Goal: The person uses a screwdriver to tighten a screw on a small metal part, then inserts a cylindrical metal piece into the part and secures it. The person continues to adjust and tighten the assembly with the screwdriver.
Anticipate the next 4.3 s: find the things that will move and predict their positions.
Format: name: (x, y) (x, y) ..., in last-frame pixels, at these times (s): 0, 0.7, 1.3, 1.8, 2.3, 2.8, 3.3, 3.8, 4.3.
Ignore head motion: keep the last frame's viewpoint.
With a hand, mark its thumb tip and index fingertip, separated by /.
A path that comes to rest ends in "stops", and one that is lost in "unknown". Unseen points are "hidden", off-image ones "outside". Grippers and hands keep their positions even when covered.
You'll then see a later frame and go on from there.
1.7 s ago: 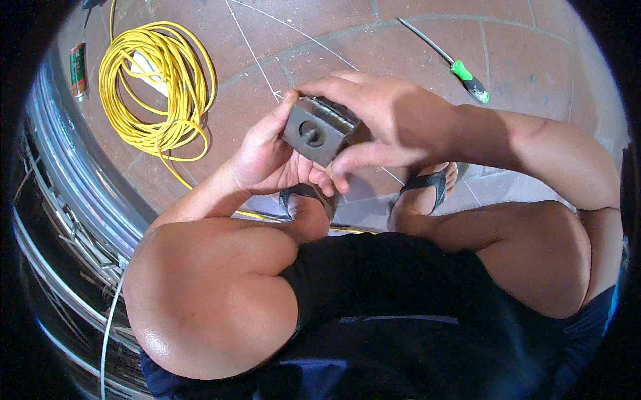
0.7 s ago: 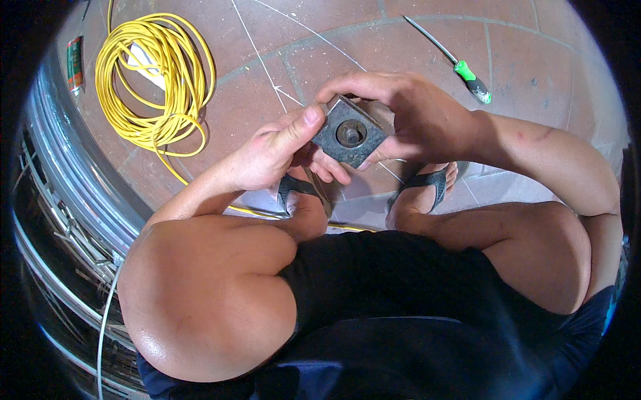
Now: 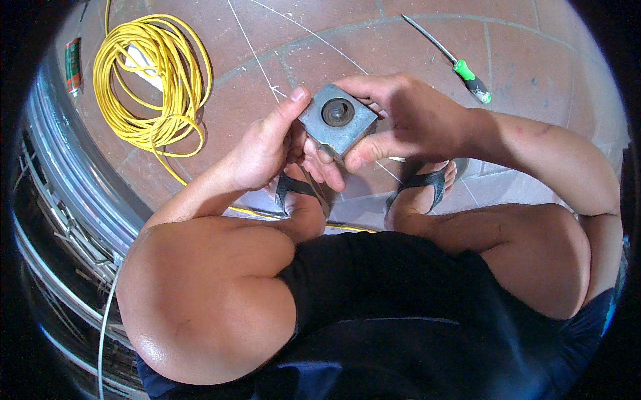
metal block with cylindrical shaft: (338, 121) (335, 117) (336, 118) (337, 121) (338, 120) (357, 116) (366, 143) (363, 159) (361, 150)
left hand: (295, 82)/(348, 143) (295, 80)/(348, 142) (301, 88)/(346, 122) (303, 88)/(349, 129) (299, 88)/(312, 172) (325, 109)/(319, 137) (339, 149)/(334, 125) (339, 138)/(335, 153) (341, 125)/(326, 145)
right hand: (356, 172)/(327, 111) (347, 162)/(330, 110) (350, 168)/(325, 114) (354, 169)/(329, 113) (348, 150)/(339, 143) (364, 161)/(356, 134) (380, 181)/(377, 147) (368, 151)/(373, 185) (375, 153)/(370, 183)

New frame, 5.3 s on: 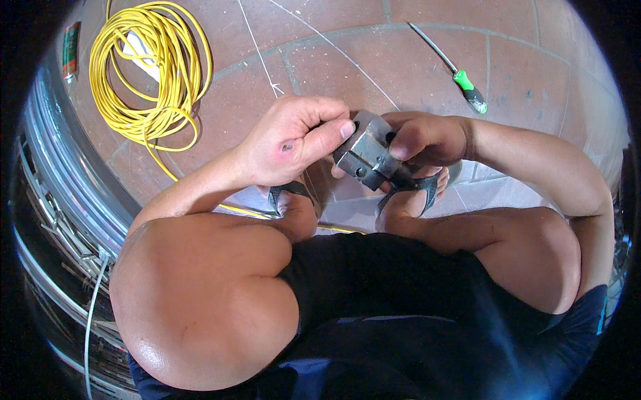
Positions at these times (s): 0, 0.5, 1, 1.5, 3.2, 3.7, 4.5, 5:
metal block with cylindrical shaft: (369, 152) (366, 143) (364, 145) (361, 146) (351, 101) (276, 33) (271, 44) (280, 46)
left hand: (351, 127)/(337, 147) (344, 116)/(341, 138) (346, 116)/(337, 136) (348, 120)/(331, 134) (352, 129)/(351, 70) (295, 49)/(261, 28) (288, 57)/(261, 33) (293, 64)/(264, 42)
right hand: (387, 153)/(360, 175) (379, 134)/(356, 161) (377, 135)/(357, 164) (383, 154)/(363, 174) (343, 83)/(340, 110) (431, 59)/(438, 40) outside outside

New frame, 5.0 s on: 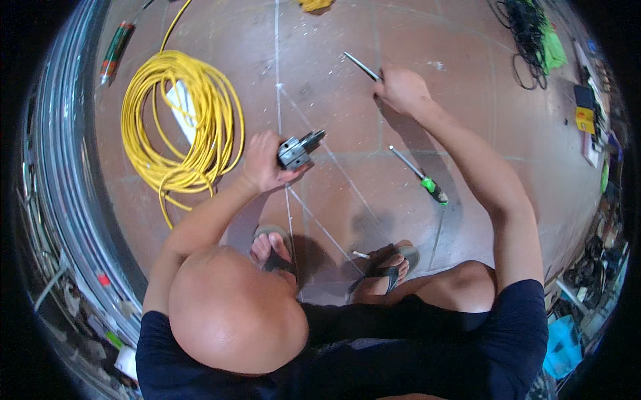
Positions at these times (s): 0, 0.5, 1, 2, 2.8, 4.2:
metal block with cylindrical shaft: (296, 151) (303, 155) (300, 154) (306, 158) stops
green and black screwdriver: (422, 177) (417, 181) (414, 184) (379, 156) (366, 148) (366, 160)
thin metal rod: (367, 70) (354, 163) stops
left hand: (303, 168)/(285, 144) (311, 171)/(289, 146) (308, 174)/(294, 145) (299, 174)/(307, 143) (312, 178)/(307, 145) (310, 173)/(306, 143)
right hand: (382, 84)/(385, 79) (378, 180)/(382, 170) (418, 200)/(426, 190) (400, 165)/(396, 147) (396, 150)/(383, 137) (392, 167)/(384, 152)

